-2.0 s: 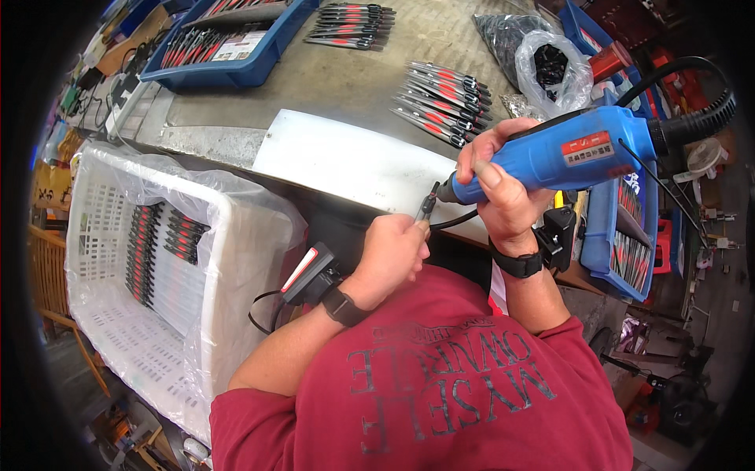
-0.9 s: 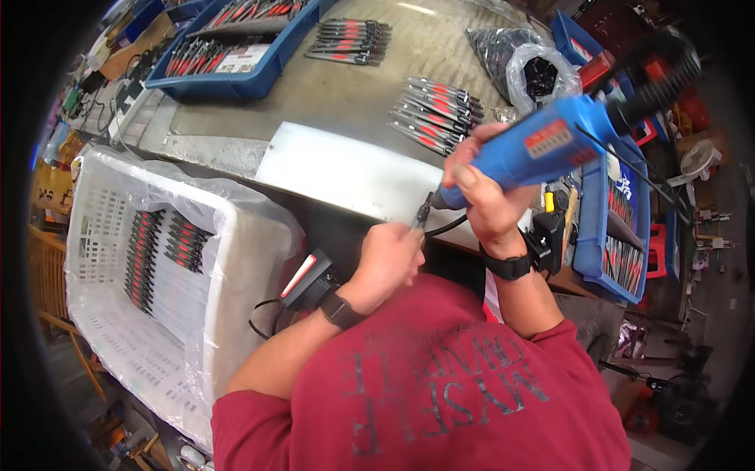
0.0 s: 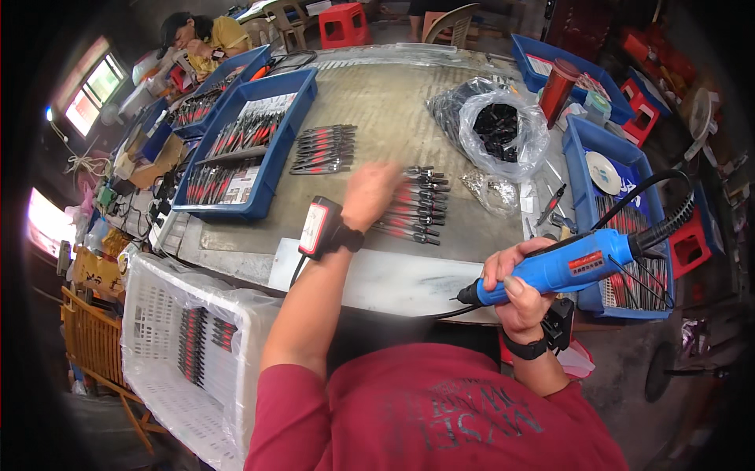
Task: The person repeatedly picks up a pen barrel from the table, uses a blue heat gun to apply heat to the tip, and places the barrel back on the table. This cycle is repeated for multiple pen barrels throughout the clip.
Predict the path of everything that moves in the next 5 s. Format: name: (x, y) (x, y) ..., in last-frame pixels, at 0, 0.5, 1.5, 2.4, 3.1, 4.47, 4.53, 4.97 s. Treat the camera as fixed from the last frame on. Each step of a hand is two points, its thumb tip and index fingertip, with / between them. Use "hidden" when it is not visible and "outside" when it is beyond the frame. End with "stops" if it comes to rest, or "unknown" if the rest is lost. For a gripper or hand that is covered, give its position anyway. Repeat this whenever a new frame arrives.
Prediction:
blue electric screwdriver: (557, 268) (548, 264) (538, 257) (537, 258) (533, 255) (507, 258) (504, 258) (490, 257)
silver and red pen-like barrel: hidden hidden hidden hidden (331, 167) (407, 302) stops
left hand: (400, 180)/(396, 174) (416, 183)/(416, 179) (332, 179)/(328, 171) (328, 167)/(323, 158) (328, 166)/(324, 157) (405, 313)/(410, 327) stops
right hand: (507, 282)/(526, 237) (505, 281)/(527, 234) (502, 274)/(520, 232) (501, 274)/(518, 225) (497, 273)/(516, 225) (463, 271)/(483, 223) (461, 271)/(480, 222) (443, 279)/(462, 223)

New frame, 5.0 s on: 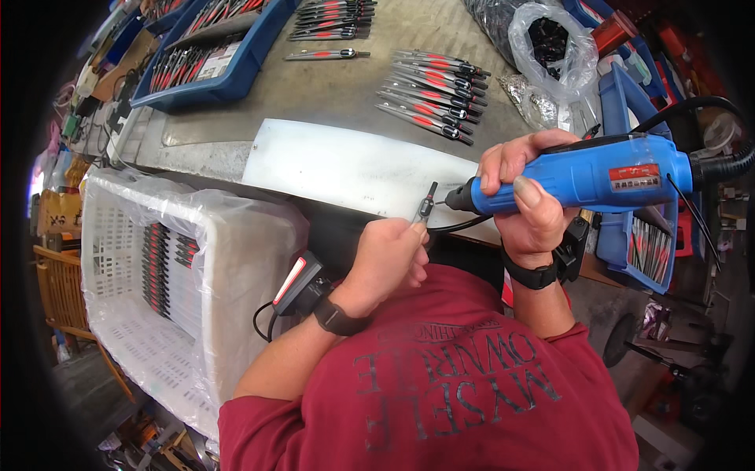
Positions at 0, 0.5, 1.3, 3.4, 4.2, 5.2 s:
blue electric screwdriver: (580, 175) (571, 173) (542, 142) (515, 127) (625, 216) (612, 198)
silver and red pen-like barrel: (423, 210) (425, 211) (428, 213) (427, 211) (428, 61) (436, 58)
right hand: (519, 188)/(542, 123) (508, 187)/(532, 118) (441, 168)/(474, 121) (419, 169)/(444, 101) (569, 209)/(597, 161) (568, 205)/(597, 153)

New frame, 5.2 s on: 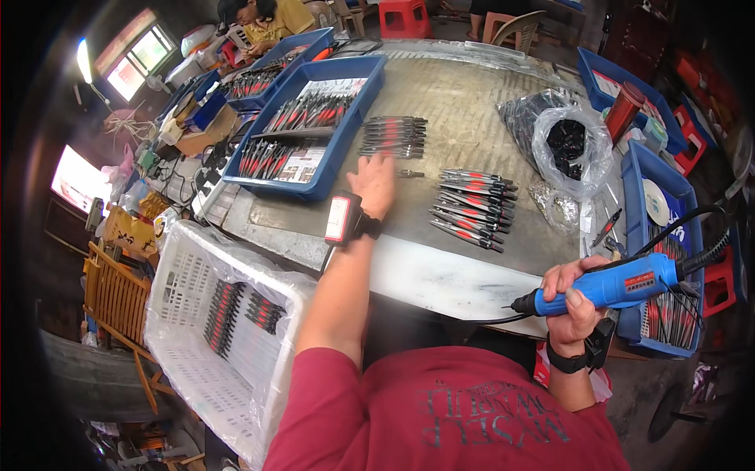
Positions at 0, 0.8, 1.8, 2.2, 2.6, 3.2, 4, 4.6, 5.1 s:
blue electric screwdriver: (604, 285) (598, 283) (554, 284) (547, 283) (546, 282) (541, 273) (535, 261) (532, 262) (528, 263)
silver and red pen-like barrel: (400, 173) (439, 285) (453, 309) stops
left hand: (390, 173)/(389, 165) (444, 297)/(448, 287) (459, 317)/(461, 332) (460, 318)/(461, 333) (461, 317)/(460, 336) (460, 318)/(457, 338) (461, 316)/(462, 330) (462, 316)/(462, 330) unknown
right hand: (565, 297)/(593, 249) (563, 290)/(588, 241) (500, 296)/(529, 240) (496, 295)/(525, 238) (495, 293)/(524, 238) (475, 286)/(494, 243) (479, 276)/(495, 225) (482, 277)/(500, 229) (476, 277)/(497, 230)

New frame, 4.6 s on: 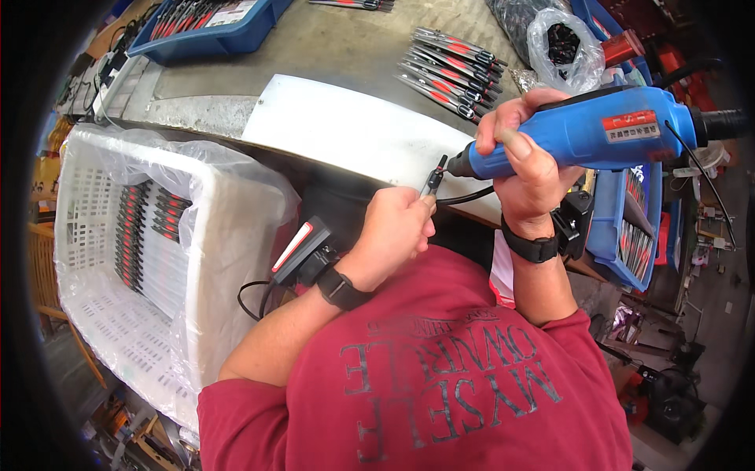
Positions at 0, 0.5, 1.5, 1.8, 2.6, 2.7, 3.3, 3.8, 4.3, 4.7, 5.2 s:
blue electric screwdriver: (578, 133) (574, 133) (605, 152) (624, 182) (617, 191) (614, 190) (615, 183) (611, 176) (610, 178) (612, 183) (606, 174)
silver and red pen-like barrel: (431, 185) (430, 183) (430, 179) (429, 76) (455, 41) stops
silver and red pen-like barrel: hidden hidden hidden hidden outside outside outside outside outside (466, 101) (431, 180)
right hand: (509, 138)/(532, 85) (500, 136)/(530, 85) (529, 138)/(561, 97) (583, 167)/(606, 138) (579, 185)/(600, 153) (578, 186)/(600, 151) (586, 186)/(600, 151) (585, 180)/(594, 147) (582, 182)/(594, 144) (577, 173)/(600, 139) (561, 166)/(583, 128)

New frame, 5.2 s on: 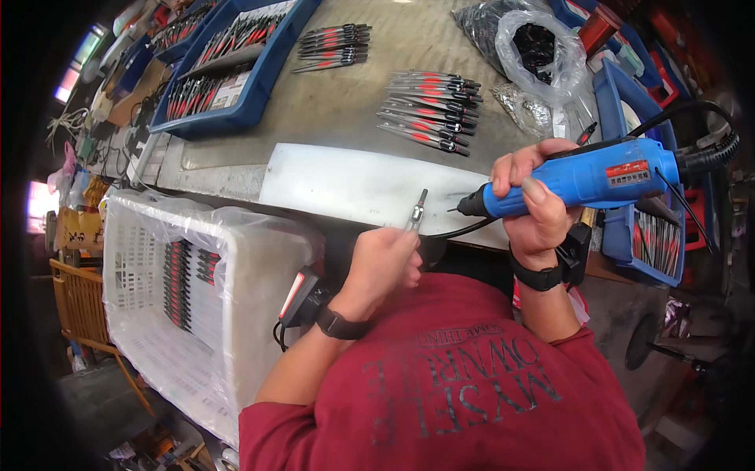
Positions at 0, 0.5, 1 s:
blue electric screwdriver: (578, 179) (552, 166) (540, 162)
right hand: (524, 184)/(548, 136) (488, 181)/(505, 121) (476, 180)/(496, 120)

